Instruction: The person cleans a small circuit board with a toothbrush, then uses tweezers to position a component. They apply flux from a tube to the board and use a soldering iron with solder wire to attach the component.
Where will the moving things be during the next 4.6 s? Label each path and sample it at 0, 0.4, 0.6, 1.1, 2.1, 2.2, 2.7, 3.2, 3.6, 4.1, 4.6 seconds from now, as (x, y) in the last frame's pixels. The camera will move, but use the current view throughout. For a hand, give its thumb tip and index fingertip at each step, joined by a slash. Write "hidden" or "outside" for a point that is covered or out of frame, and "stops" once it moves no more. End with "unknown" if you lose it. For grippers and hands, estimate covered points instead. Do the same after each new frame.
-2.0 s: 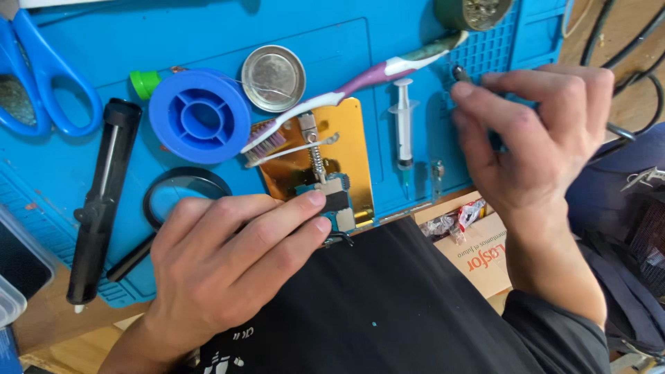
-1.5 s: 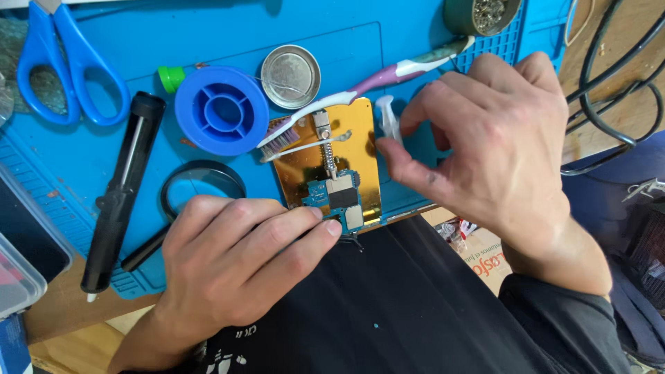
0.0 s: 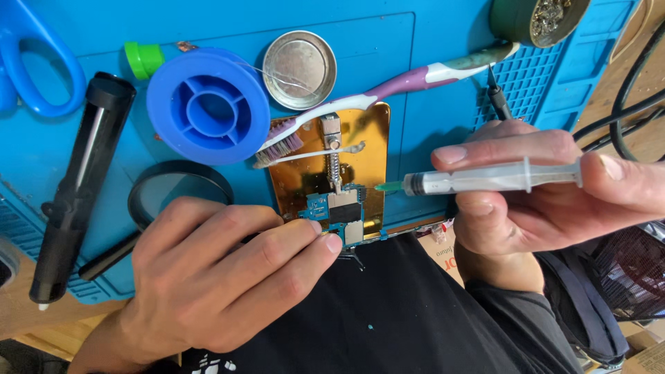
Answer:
clear syringe with green needle: (488, 179) (484, 177) (483, 181) (530, 178) hidden hidden (494, 135) stops
purple and white toothbrush: (389, 88) (389, 88) (389, 88) (389, 88) (420, 115) (431, 113) (475, 190) (454, 198) (458, 185) (460, 194) (426, 194)
black curved tweezers: hidden hidden hidden hidden (327, 296) (329, 292) (334, 288) (338, 282) (340, 278) (338, 274) (336, 272)
left hand: (314, 242)/(328, 242) (311, 245)/(328, 239) (314, 246)/(330, 241) (324, 259)/(335, 257) (317, 279)/(309, 285) (320, 277)/(310, 282) (315, 270)/(324, 271) (316, 265)/(323, 265) (322, 255)/(323, 262) (322, 253)/(324, 257) (320, 254)/(322, 254)
right hand: (494, 202)/(462, 151) (526, 190)/(448, 157) (522, 194)/(443, 160) (545, 202)/(606, 206) (429, 110)/(474, 109) (452, 112)/(483, 121) (494, 229)/(490, 190) (455, 209)/(462, 203) (464, 201)/(469, 192) (470, 213)/(468, 196) (430, 209)/(433, 199)

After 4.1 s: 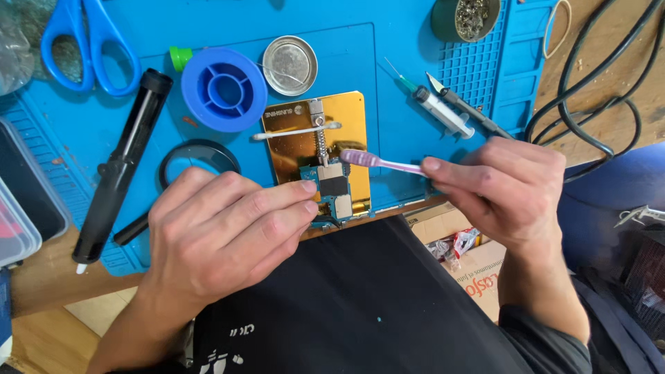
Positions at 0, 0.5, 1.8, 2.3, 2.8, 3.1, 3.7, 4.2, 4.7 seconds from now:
purple and white toothbrush: (429, 171) (400, 172) (430, 161) (426, 160) (416, 173) (419, 166) (413, 179) (412, 180) (424, 159)
right hand: (432, 178)/(429, 165) (399, 176)/(399, 166) (431, 164)/(434, 161) (429, 165)/(427, 154) (415, 177)/(417, 167) (423, 175)/(423, 160) (413, 187)/(415, 179) (410, 186)/(416, 178) (425, 162)/(427, 156)

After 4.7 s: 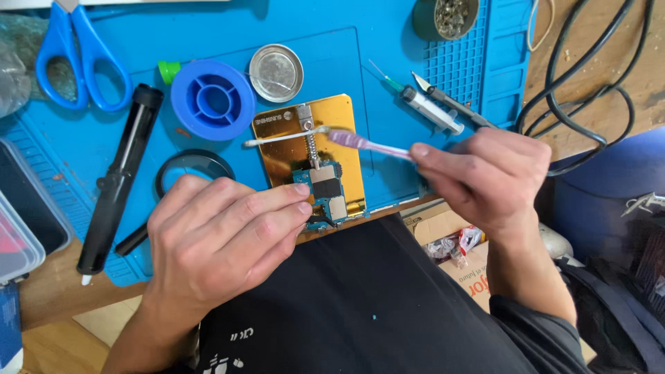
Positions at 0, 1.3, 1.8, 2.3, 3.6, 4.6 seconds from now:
purple and white toothbrush: (416, 157) (561, 94) (437, 117) (379, 123) stops
white cotton swab: (286, 136) (286, 136) (294, 139) (330, 215) (271, 183) hidden
black curved tweezers: (315, 219) hidden (260, 163) (290, 261) (232, 220) (254, 255)
left hand: (303, 203)/(302, 208) (189, 246)/(191, 241) (267, 134)/(260, 153) (327, 256)/(294, 214) (233, 188)/(251, 207) (319, 230)/(312, 212)
right hand: (416, 159)/(419, 153) (599, 118)/(638, 123) (462, 121)/(481, 121) (370, 257)/(378, 174) (373, 201)/(380, 172) (379, 248)/(351, 232)

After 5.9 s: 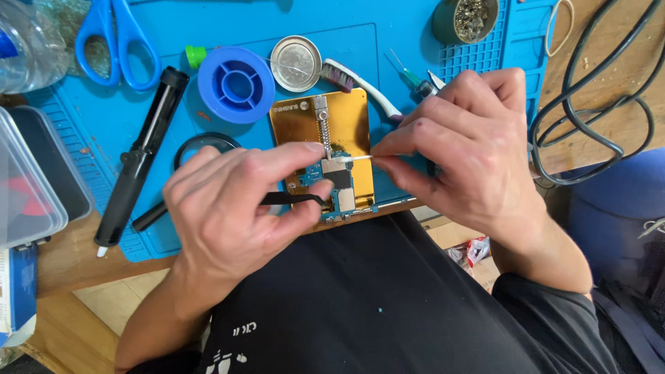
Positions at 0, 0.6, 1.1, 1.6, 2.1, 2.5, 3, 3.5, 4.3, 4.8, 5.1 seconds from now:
craft knife with gray handle: (439, 82) (439, 82) (439, 82) (439, 82) (439, 82) (439, 82) (439, 82) (439, 82) (439, 82) (455, 95) (451, 94)
clear syringe with green needle: (425, 90) (425, 90) (425, 90) (425, 90) (425, 90) (425, 90) (425, 90) (425, 90) (425, 90) (447, 114) (439, 125)
white cotton swab: (370, 157) (358, 148) (362, 147) (365, 144) (372, 151) (370, 141) (398, 136) (400, 135) (562, 99) stops
black curved tweezers: (273, 198) (273, 195) (276, 194) (276, 192) (275, 193) (276, 194) (273, 192) (271, 195) (238, 198) (239, 197) (244, 194)
left hand: (325, 169)/(315, 151) (285, 163)/(306, 159) (289, 160)/(309, 156) (279, 163)/(309, 160) (277, 171)/(310, 160) (280, 170)/(310, 160) (283, 167)/(308, 157) (285, 172)/(307, 156) (260, 191)/(253, 180) (271, 189)/(269, 169) (273, 185)/(269, 165)
right hand: (370, 153)/(383, 147) (360, 132)/(379, 142) (363, 142)/(380, 149) (367, 129)/(395, 148) (368, 141)/(397, 156) (361, 134)/(393, 147) (392, 138)/(405, 133) (394, 130)/(405, 127) (501, 113)/(521, 101) (482, 125)/(501, 112) (496, 117)/(501, 107)

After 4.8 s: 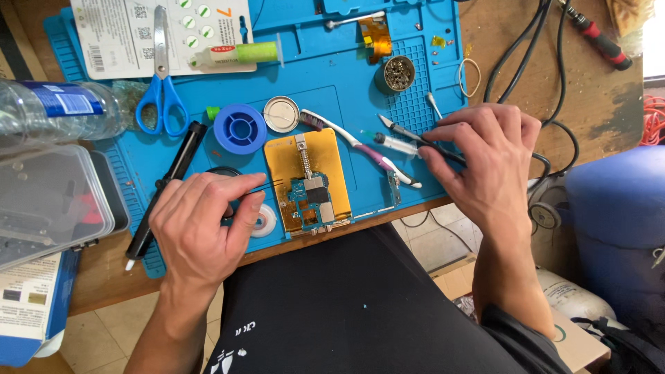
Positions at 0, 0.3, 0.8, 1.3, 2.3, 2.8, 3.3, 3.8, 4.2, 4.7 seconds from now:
craft knife with gray handle: (421, 140) (418, 140) (463, 120) (456, 108) (500, 95) (516, 96) (357, 152) (368, 169) (355, 167) (362, 156)
white cotton swab: (435, 108) (435, 108) (435, 108) (435, 108) (487, 86) (495, 86) (321, 199) (283, 218) (284, 199) (280, 199)
black curved tweezers: (237, 199) (240, 199) (240, 200) (239, 200) (240, 213) (241, 209) (272, 206) (254, 202) (251, 197) (251, 188)
left hand: (259, 191)/(259, 181) (262, 190)/(260, 180) (262, 192)/(260, 183) (260, 197)/(259, 185) (257, 214)/(247, 206) (262, 209)/(255, 195) (323, 217)/(306, 200) (304, 208)/(302, 198) (300, 201)/(301, 191) (294, 190)/(300, 182)
right hand: (419, 146)/(430, 135) (428, 139)/(431, 132) (472, 135)/(477, 129) (435, 123)/(451, 125) (491, 109)/(497, 108) (490, 105)/(497, 108) (328, 209)/(329, 205) (313, 204)/(309, 202) (353, 188)/(320, 157) (356, 169)/(340, 147)

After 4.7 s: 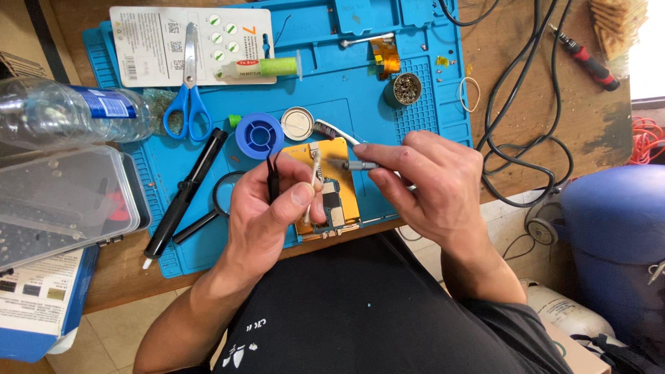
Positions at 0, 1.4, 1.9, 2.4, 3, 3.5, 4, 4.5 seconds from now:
craft knife with gray handle: (368, 165) (362, 164) (358, 156) (363, 150) (367, 166) (372, 169) (378, 170) (373, 166)
black curved tweezers: (273, 186) (286, 182) stops
left hand: (313, 188)/(317, 183) (312, 187)/(322, 186) (320, 186)/(330, 186) stops
right hand: (373, 169)/(356, 150) (358, 161)/(356, 148) (360, 152)/(358, 139) (367, 150)/(365, 138) (360, 166)/(358, 154) (366, 171)/(364, 161) (368, 168)/(365, 159) (381, 155)/(372, 158)

